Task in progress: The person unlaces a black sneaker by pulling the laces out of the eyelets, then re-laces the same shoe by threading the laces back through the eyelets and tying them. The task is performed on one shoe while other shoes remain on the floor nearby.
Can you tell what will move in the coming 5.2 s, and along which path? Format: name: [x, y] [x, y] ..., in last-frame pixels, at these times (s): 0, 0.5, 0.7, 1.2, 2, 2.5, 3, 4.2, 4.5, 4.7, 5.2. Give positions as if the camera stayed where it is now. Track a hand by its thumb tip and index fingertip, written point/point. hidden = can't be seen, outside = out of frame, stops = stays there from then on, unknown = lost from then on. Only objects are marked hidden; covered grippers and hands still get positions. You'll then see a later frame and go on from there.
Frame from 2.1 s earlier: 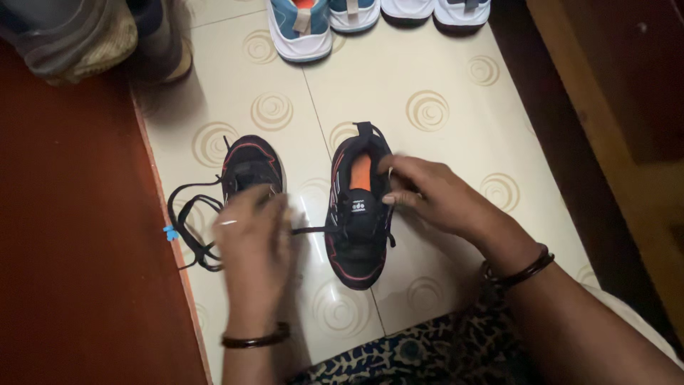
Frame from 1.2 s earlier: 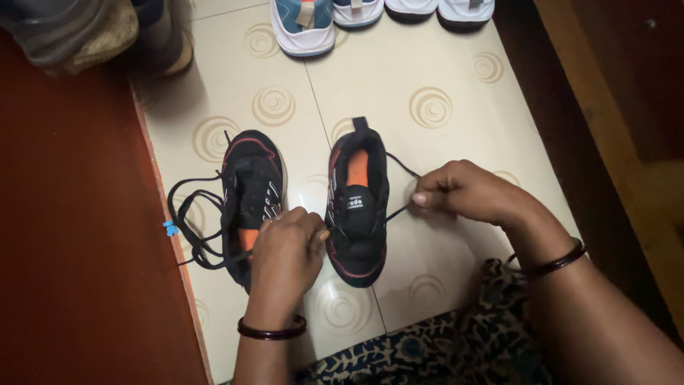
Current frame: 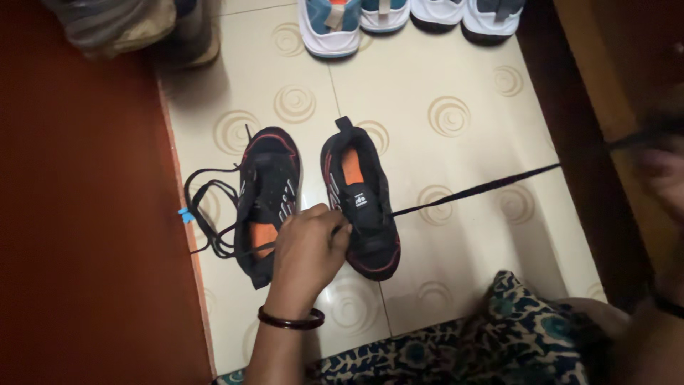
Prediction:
black sneaker with orange insole: [361, 202] [361, 201] [363, 200] [370, 201] [371, 200] [372, 200] [371, 199] [362, 192] [363, 193] [361, 197] [382, 204]
black shoelace: [513, 179] [497, 187] [441, 212] [366, 217] [361, 214] [361, 212] [362, 213] [360, 210] [366, 218] [362, 218] [306, 206]
left hand: [349, 227]/[342, 228] [367, 216]/[340, 210] [356, 214]/[346, 213] [353, 214]/[346, 210] [352, 217]/[349, 206] [355, 214]/[351, 209] [355, 217]/[353, 208] [352, 203]/[346, 210] [345, 202]/[336, 209] [330, 203]/[322, 209] [174, 196]/[170, 208]
right hand: [668, 125]/[670, 135] [554, 151]/[550, 144] [449, 183]/[447, 172] [369, 218]/[372, 214] [367, 217]/[366, 210] [366, 210]/[367, 204] [365, 209]/[368, 204] [367, 207]/[368, 191] [378, 187]/[371, 165] [380, 193]/[375, 177] [418, 205]/[411, 192]

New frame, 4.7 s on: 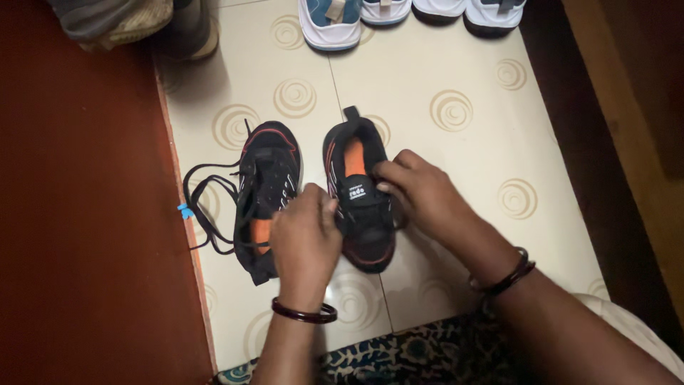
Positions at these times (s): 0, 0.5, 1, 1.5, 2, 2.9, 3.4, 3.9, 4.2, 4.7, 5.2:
black sneaker with orange insole: [360, 194] [381, 200] [377, 201] [373, 203] [373, 200] [382, 217] [382, 217] [387, 219] [387, 233] [390, 236] [388, 213]
black shoelace: [361, 214] [305, 203] [345, 216] [324, 211] [330, 210] [397, 175] [381, 195] [441, 158] [453, 174] [427, 207] [382, 195]
left hand: [329, 200]/[321, 206] [171, 194]/[166, 205] [338, 214]/[341, 211] [297, 201]/[296, 196] [312, 212]/[326, 175] [395, 208]/[393, 201] [389, 209]/[395, 220] [368, 210]/[363, 175] [367, 232]/[355, 212] [367, 232]/[364, 225] [365, 210]/[362, 204]
right hand: [379, 189]/[374, 172] [418, 200]/[411, 188] [404, 202]/[402, 192] [406, 204]/[400, 188] [345, 274]/[328, 254] [413, 186]/[407, 181] [396, 186]/[376, 176] [446, 147]/[432, 148] [453, 137]/[441, 146] [412, 177]/[401, 175] [388, 202]/[386, 202]

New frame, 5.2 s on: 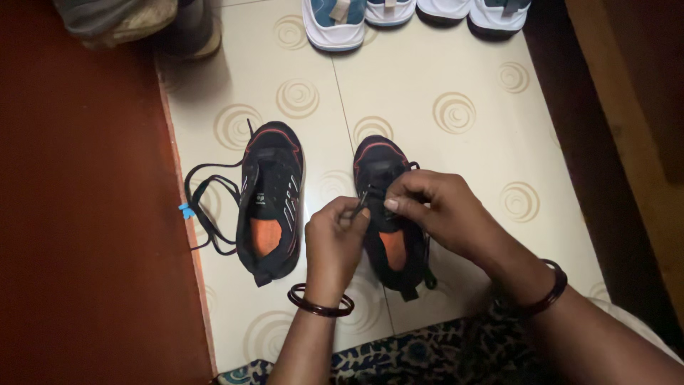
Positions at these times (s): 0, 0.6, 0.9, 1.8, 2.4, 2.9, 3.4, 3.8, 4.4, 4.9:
black sneaker with orange insole: [390, 214] [390, 214] [391, 215] [388, 217] [380, 218] [383, 216] [382, 216] [371, 227] [366, 244] [379, 249]
black shoelace: [385, 197] [376, 199] [375, 199] [372, 197] [365, 199] [296, 204] [359, 201] [329, 209] [335, 221] [325, 221]
left hand: [367, 211]/[363, 205] [369, 213]/[366, 205] [370, 214]/[368, 206] [363, 200]/[365, 195] [350, 198]/[341, 205] [143, 197]/[135, 215] [346, 213]/[352, 203] [307, 221]/[307, 217] [316, 221]/[317, 220] [262, 207]/[265, 204]
right hand: [390, 204]/[389, 203] [386, 206]/[389, 200] [381, 208]/[385, 203] [382, 203]/[383, 195] [401, 199]/[373, 185] [409, 194]/[385, 180] [403, 159]/[380, 155] [394, 166]/[376, 176] [390, 192]/[390, 175] [392, 192]/[390, 172]

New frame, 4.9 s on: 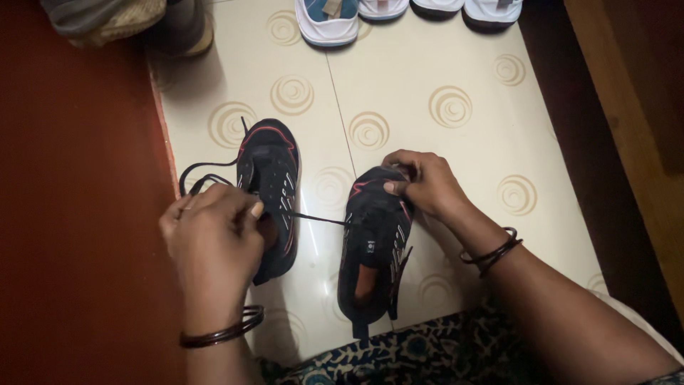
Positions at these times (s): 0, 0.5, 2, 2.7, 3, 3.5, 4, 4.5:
black sneaker with orange insole: [375, 245] [371, 242] [369, 209] [371, 208] stops
black shoelace: [318, 218] [381, 219] [452, 146] [460, 163] [382, 189] [357, 200] stops
left hand: [255, 205]/[258, 202] [363, 267]/[343, 252] [362, 222]/[345, 206] [355, 207]/[345, 206] [349, 211]/[348, 208] [352, 210]/[351, 206] [350, 213]/[351, 202] [353, 208]/[349, 207]
right hand: [387, 188]/[385, 168] [390, 244]/[420, 237] [553, 94]/[542, 109] [542, 109]/[537, 99] [395, 195]/[388, 183] [365, 210]/[363, 203] [369, 201]/[369, 193] [367, 210]/[365, 203]

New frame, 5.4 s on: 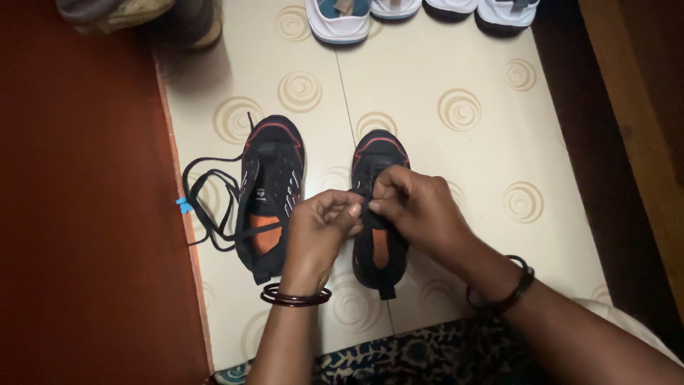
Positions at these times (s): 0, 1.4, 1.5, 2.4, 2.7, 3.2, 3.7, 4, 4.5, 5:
black sneaker with orange insole: [379, 211] [376, 211] [376, 211] [370, 223] [371, 237] [377, 243] [383, 237] [374, 219] stops
black shoelace: [366, 197] [347, 202] [346, 204] [335, 203] [343, 206] [355, 190] [483, 157] [480, 164] [367, 194] [369, 192]
left hand: [358, 208]/[361, 203] [343, 211]/[349, 201] [343, 207]/[341, 208] [347, 230]/[345, 229] [363, 234]/[353, 232] [364, 238]/[361, 232] [352, 234]/[360, 224] [335, 206]/[345, 185] [369, 204]/[380, 199] [392, 223]/[390, 215]
right hand: [372, 204]/[382, 200] [398, 189]/[380, 177] [396, 190]/[380, 177] [370, 191]/[361, 186] [376, 206]/[372, 203] [375, 189]/[378, 199] [561, 70]/[548, 90] [600, 51]/[587, 66] [392, 215]/[385, 219] [373, 207]/[365, 191]

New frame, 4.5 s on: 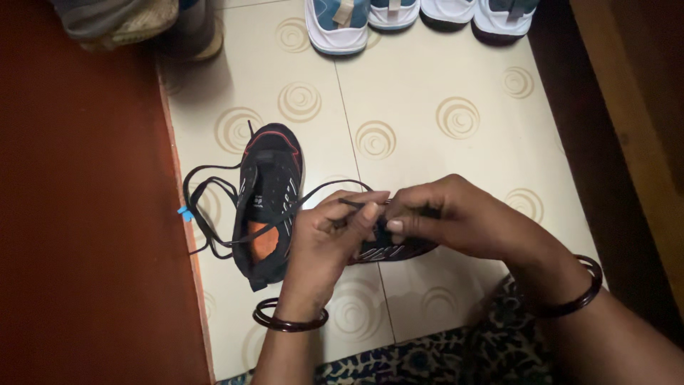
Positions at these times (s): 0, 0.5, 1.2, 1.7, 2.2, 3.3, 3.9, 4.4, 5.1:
black sneaker with orange insole: [376, 230] [376, 230] [376, 229] [374, 228] [392, 220] [380, 220] [377, 219] stops
black shoelace: [369, 203] [370, 201] [455, 211] [384, 210] [400, 197] [379, 223] [373, 219] stops
left hand: [371, 213]/[381, 208] [393, 231]/[391, 224] [378, 250]/[374, 243] [383, 246]/[378, 242] [385, 237]/[383, 240] [368, 226]/[364, 226] [367, 223]/[362, 224] [362, 223]/[358, 222] [361, 226]/[358, 221]
right hand: [393, 224]/[386, 227] [374, 216]/[366, 200] [431, 184]/[433, 175] [396, 222]/[387, 218] [410, 212]/[406, 206] [385, 229]/[377, 219] [374, 221]/[375, 214] [370, 220]/[371, 216] [371, 213]/[374, 211]

